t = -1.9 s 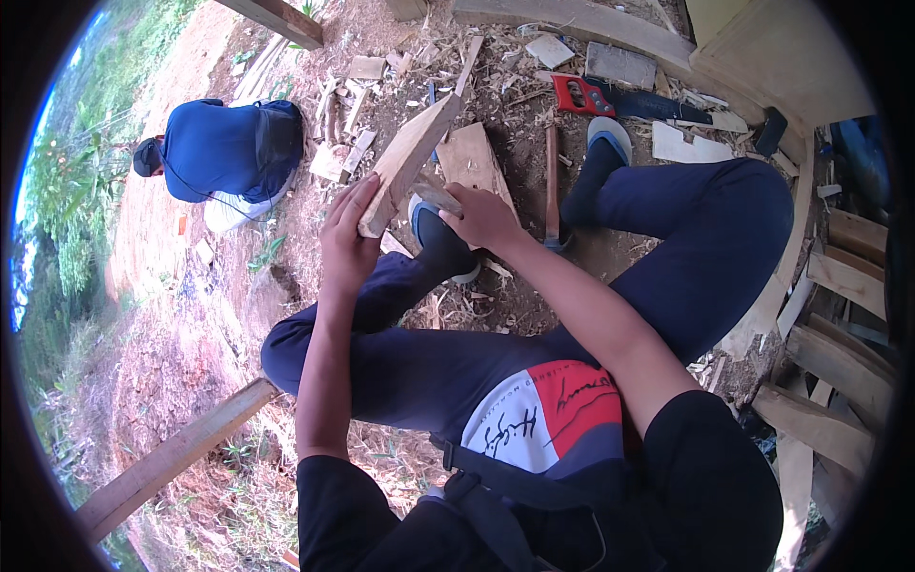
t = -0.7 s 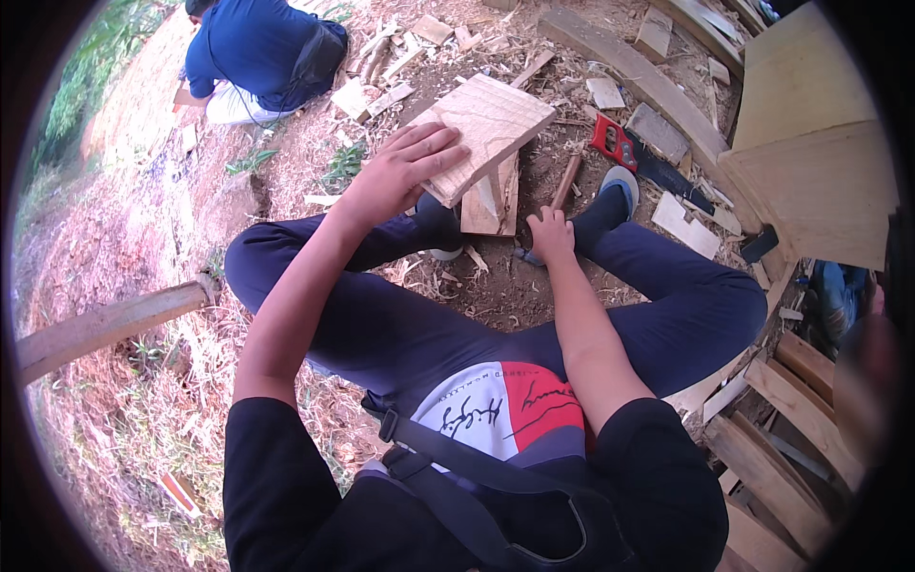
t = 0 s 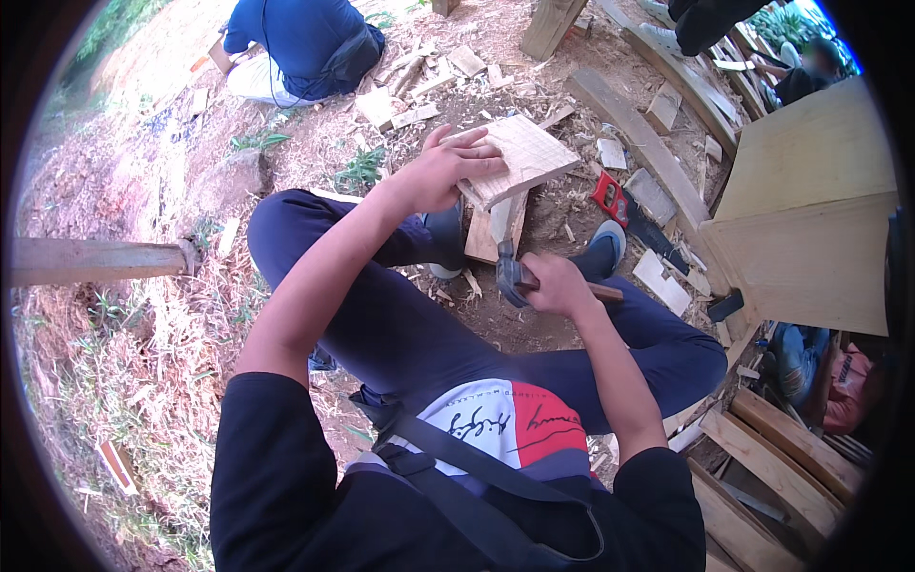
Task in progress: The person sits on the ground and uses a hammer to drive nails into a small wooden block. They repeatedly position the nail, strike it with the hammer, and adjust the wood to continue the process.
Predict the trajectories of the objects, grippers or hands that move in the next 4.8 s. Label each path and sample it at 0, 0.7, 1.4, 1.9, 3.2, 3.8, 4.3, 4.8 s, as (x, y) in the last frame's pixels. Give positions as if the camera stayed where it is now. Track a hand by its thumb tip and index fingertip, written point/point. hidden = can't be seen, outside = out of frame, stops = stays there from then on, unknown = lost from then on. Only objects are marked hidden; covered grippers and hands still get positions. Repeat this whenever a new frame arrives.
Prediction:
square wooden block: (512, 160) (529, 193) (532, 205) (519, 197) (497, 193) (508, 192) (524, 189) (498, 207)
claw hammer with wooden handle: (550, 285) (624, 218) (557, 150) (574, 143) (580, 211) (595, 231) (600, 232) (575, 172)
left hand: (455, 185)/(506, 168) (472, 217)/(522, 206) (473, 221)/(524, 211) (460, 219)/(505, 216) (455, 195)/(445, 189) (269, 210)/(255, 191) (314, 284)/(309, 285) (350, 234)/(347, 239)
right hand: (526, 287)/(528, 271) (571, 124)/(585, 104) (526, 152)/(541, 148) (563, 153)/(569, 139) (544, 164)/(548, 156) (551, 166)/(547, 158) (563, 167)/(556, 167) (540, 182)/(542, 177)

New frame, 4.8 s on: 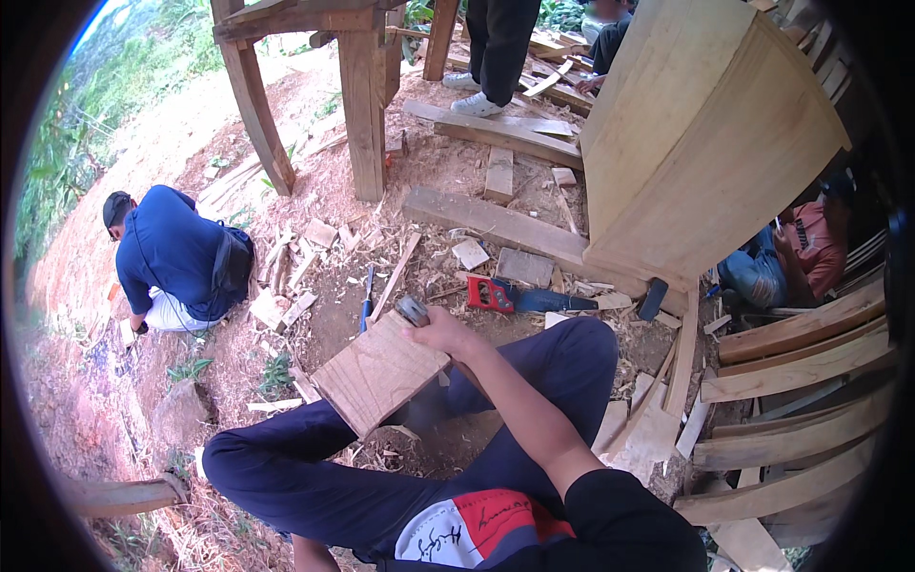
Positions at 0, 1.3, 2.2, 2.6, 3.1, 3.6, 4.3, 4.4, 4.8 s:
claw hammer with wooden handle: (417, 315) (411, 319) (409, 318) (404, 316) (399, 316) (396, 316) (408, 315) (416, 313) (413, 308)
left hand: (291, 435)/(292, 439) (296, 424)/(298, 426) stops

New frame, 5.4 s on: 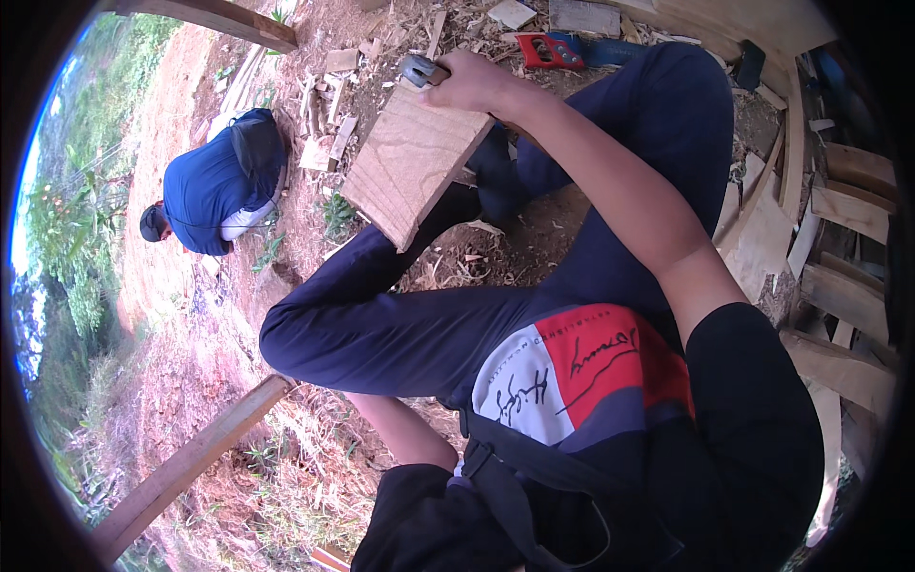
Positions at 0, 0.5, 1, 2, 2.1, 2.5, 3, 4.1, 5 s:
square wooden block: (415, 162) (412, 159) (418, 156) (423, 153) (423, 154) (421, 150) (429, 146) (418, 145) (413, 149)
claw hammer with wooden handle: (426, 71) (419, 67) (495, 111) (491, 111) (491, 111) (500, 115) (503, 109) (531, 186) (486, 154)
small metal nail: hidden hidden (349, 161) (387, 147) (386, 146) (396, 141) (401, 137) (424, 139) (425, 135)
left hand: (307, 329)/(311, 329) (226, 352)/(222, 341) (346, 169)/(350, 165) (401, 148)/(395, 152) (400, 148)/(395, 152) (404, 146)/(395, 143) (409, 142)/(403, 141) (426, 150)/(418, 141) (430, 147)/(424, 141)
right hand: (422, 100)/(435, 89) (418, 97)/(425, 82) (422, 97)/(428, 84) (420, 100)/(428, 86) (420, 100)/(427, 86) (416, 65)/(437, 73) (422, 94)/(435, 88) (498, 112)/(468, 118) (510, 194)/(502, 172)

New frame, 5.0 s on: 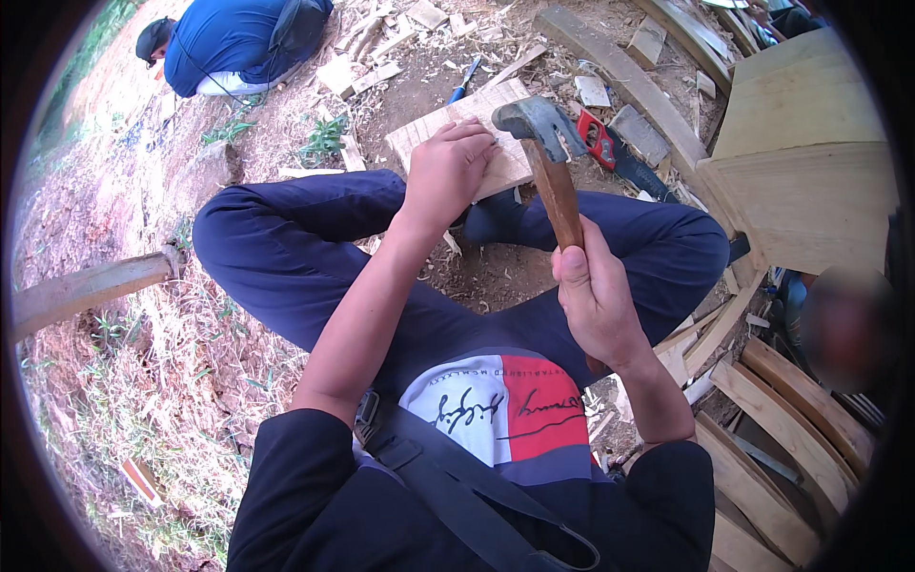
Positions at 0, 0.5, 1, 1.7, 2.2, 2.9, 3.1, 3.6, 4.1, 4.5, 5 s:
claw hammer with wooden handle: (559, 200) (556, 206) (554, 205) (600, 185) (631, 181) (576, 186) (564, 194) (556, 202) (586, 145) (564, 139) (556, 151)
left hand: (490, 152)/(489, 144) (490, 153)/(489, 143) (494, 150)/(492, 139) (497, 151)/(495, 140) (496, 151)/(492, 140) (494, 149)/(493, 139) (493, 148)/(491, 140) (496, 153)/(493, 144) (494, 150)/(489, 139) (407, 128)/(381, 113) (410, 131)/(416, 134)
right hand: (564, 244)/(552, 219) (564, 246)/(553, 223) (569, 233)/(555, 208) (589, 235)/(574, 201) (612, 180)/(603, 177) (567, 222)/(562, 204) (561, 231)/(559, 210) (556, 230)/(558, 216) (554, 127)/(570, 138) (525, 130)/(547, 131) (516, 132)/(535, 137)

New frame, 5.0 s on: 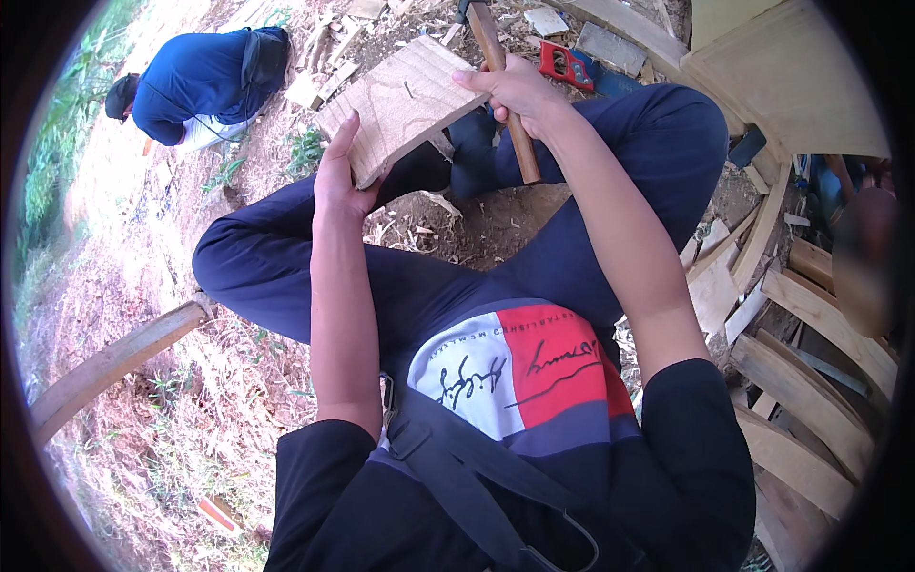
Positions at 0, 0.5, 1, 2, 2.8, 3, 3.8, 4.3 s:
square wooden block: (405, 106) (404, 116) (412, 115) (413, 119) (415, 124) (417, 114) (420, 113) (414, 120)
claw hammer with wooden handle: (502, 80) (501, 83) (529, 55) (489, 126) (502, 120) (565, 33) (511, 76) (501, 119)
left hand: (350, 113)/(364, 114) (348, 121)/(365, 118) (366, 126)/(373, 123) (376, 127)/(380, 128) stops
right hand: (451, 75)/(478, 74) (448, 81)/(479, 79) (512, 49)/(514, 69) (510, 147)/(516, 118) (516, 136)/(528, 119) (542, 115)/(538, 95) (527, 113)/(542, 98) (515, 141)/(532, 130)

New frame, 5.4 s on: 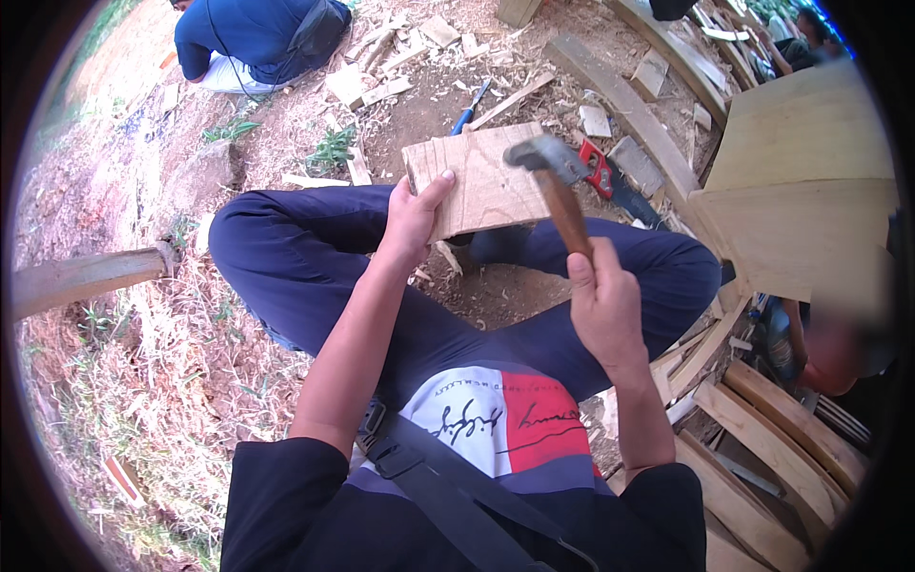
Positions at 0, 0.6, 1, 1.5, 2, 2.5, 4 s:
square wooden block: (482, 180) (448, 152) (354, 108) (302, 86) (383, 70) (516, 14) (471, 126)
narrow tapered wooden plank: hidden (480, 197) (463, 138) (514, 133) (491, 175) (516, 91) (479, 183)
claw hammer with wooden handle: (570, 225) (594, 240) (579, 198) (651, 188) (577, 226) (544, 205) (594, 170)
left hand: (447, 171)/(445, 166) (407, 150)/(417, 148) (313, 134)/(345, 128) (315, 140)/(352, 138) (304, 93)/(353, 91) outside/(465, 5) (429, 110)/(436, 122)
right hand: (573, 252)/(587, 249) (598, 244)/(568, 251) (564, 190)/(567, 203) (664, 156)/(637, 150) (572, 202)/(557, 200) (549, 181)/(540, 189) (581, 167)/(581, 176)

